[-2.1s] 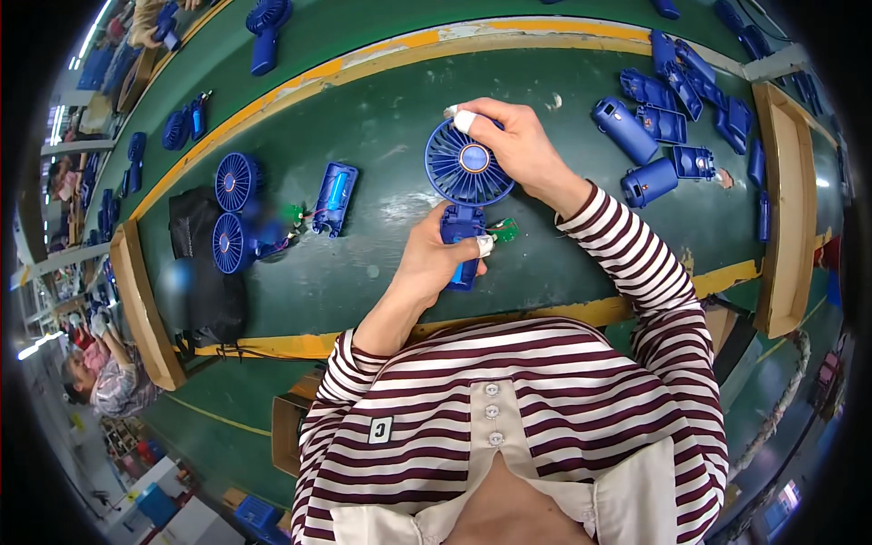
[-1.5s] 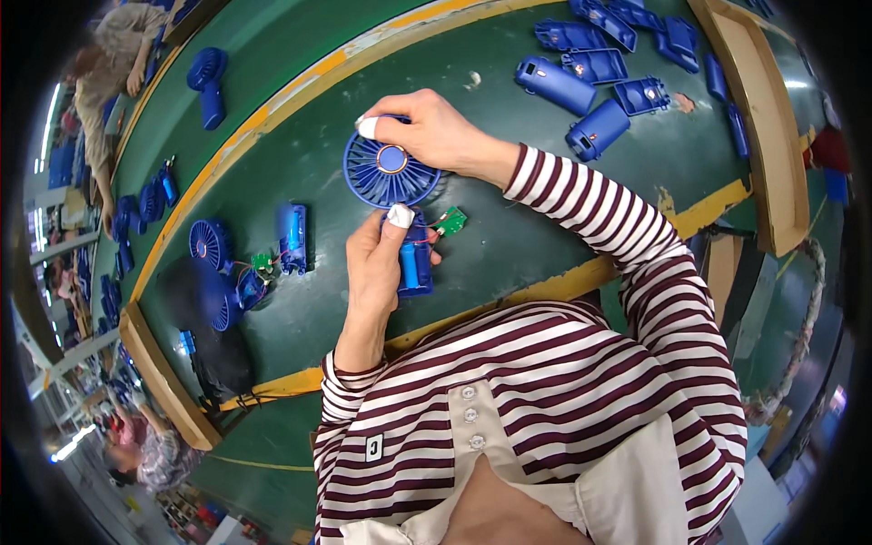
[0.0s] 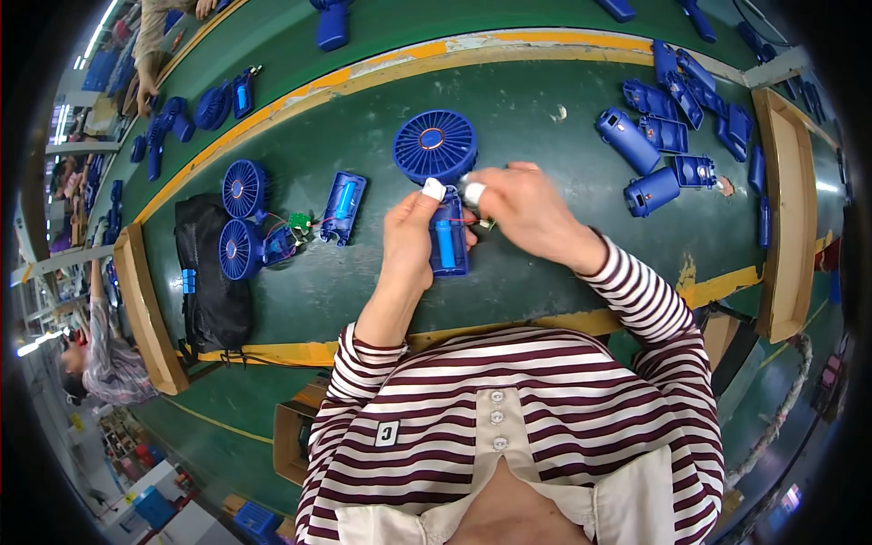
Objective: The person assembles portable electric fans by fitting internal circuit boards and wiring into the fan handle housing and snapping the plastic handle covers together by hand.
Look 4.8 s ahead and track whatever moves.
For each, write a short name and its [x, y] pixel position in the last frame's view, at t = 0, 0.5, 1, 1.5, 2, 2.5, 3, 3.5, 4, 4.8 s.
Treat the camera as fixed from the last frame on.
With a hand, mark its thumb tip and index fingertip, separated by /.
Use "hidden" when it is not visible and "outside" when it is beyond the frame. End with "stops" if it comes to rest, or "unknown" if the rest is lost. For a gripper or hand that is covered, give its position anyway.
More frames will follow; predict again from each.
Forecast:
blue handheld fan with open handle: [440, 181] [439, 185] [486, 242] [483, 236] [468, 194] [467, 195] [467, 196] [469, 197] [470, 202] [477, 197]
small green circuit board: [485, 221] [485, 214] [457, 258] [463, 253] [474, 213] [472, 208] [475, 211] [480, 220] stops
left hand: [433, 184]/[451, 195] [426, 181]/[451, 198] [476, 223]/[492, 238] [476, 224]/[498, 243] [448, 203]/[473, 203] [448, 202]/[472, 201] [449, 201]/[472, 202] [454, 206]/[474, 210] [479, 224]/[489, 226] [491, 247]/[493, 215]
right hand: [486, 194]/[478, 185] [502, 211]/[494, 192] [489, 256]/[462, 225] [500, 263]/[485, 243] [501, 218]/[496, 210] [502, 212]/[493, 203] [504, 213]/[492, 204] [509, 226]/[496, 213] [508, 239]/[493, 222] [513, 243]/[507, 230]

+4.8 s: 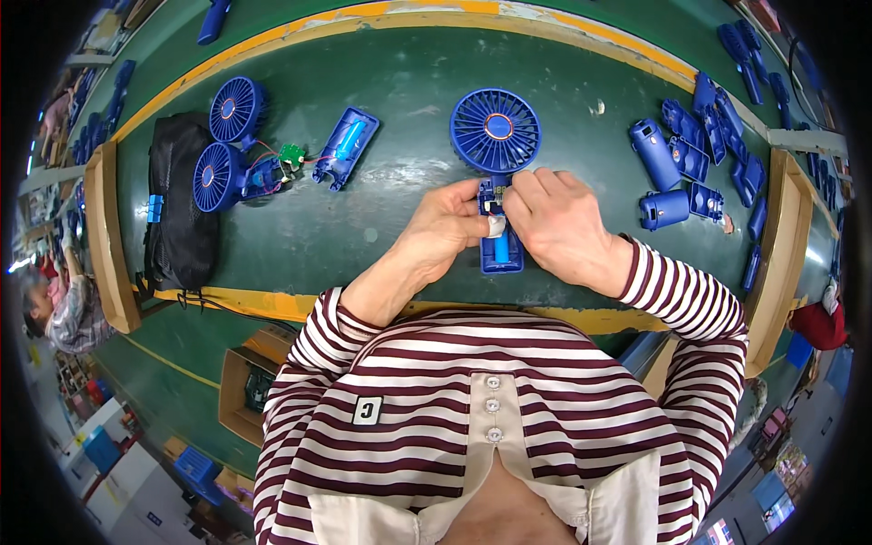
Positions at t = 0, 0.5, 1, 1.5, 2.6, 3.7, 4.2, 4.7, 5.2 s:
blue handheld fan with open handle: [497, 169] [501, 172] [504, 173] [494, 173] [469, 152] [478, 147] [463, 158] [472, 163] [474, 163]
small green circuit board: [495, 199] [499, 202] [501, 202] [494, 199] hidden [485, 177] hidden hidden hidden
blue plastic handle cover: [655, 154] [655, 154] [655, 154] [655, 154] [655, 154] [655, 154] [656, 151] [598, 158] [587, 179]
left hand: [500, 224]/[508, 191] [505, 228]/[515, 198] [505, 229]/[515, 204] [490, 199]/[500, 193] [485, 185]/[483, 159] [483, 171]/[495, 159] [470, 179]/[482, 174] [471, 181]/[485, 175] [476, 178]/[489, 174]
right hand: [525, 225]/[524, 211] [527, 226]/[527, 212] [527, 224]/[526, 208] [519, 216]/[521, 206] [502, 199]/[516, 216] [517, 249]/[508, 206] [640, 179]/[650, 139] [602, 184]/[604, 140] [588, 199]/[609, 149]

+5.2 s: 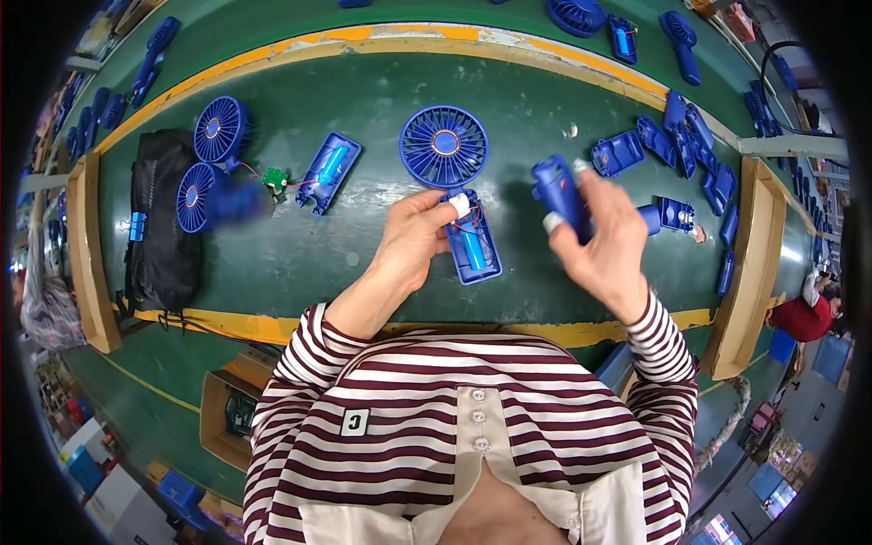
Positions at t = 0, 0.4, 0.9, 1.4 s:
blue plastic handle cover: [563, 200] [483, 234] stops
left hand: [456, 202]/[468, 197] [442, 177]/[468, 190] [443, 176]/[469, 186] [472, 193]/[481, 196]
right hand: [564, 219]/[584, 172] [487, 251]/[505, 213] [475, 248]/[493, 202] [471, 251]/[491, 205]

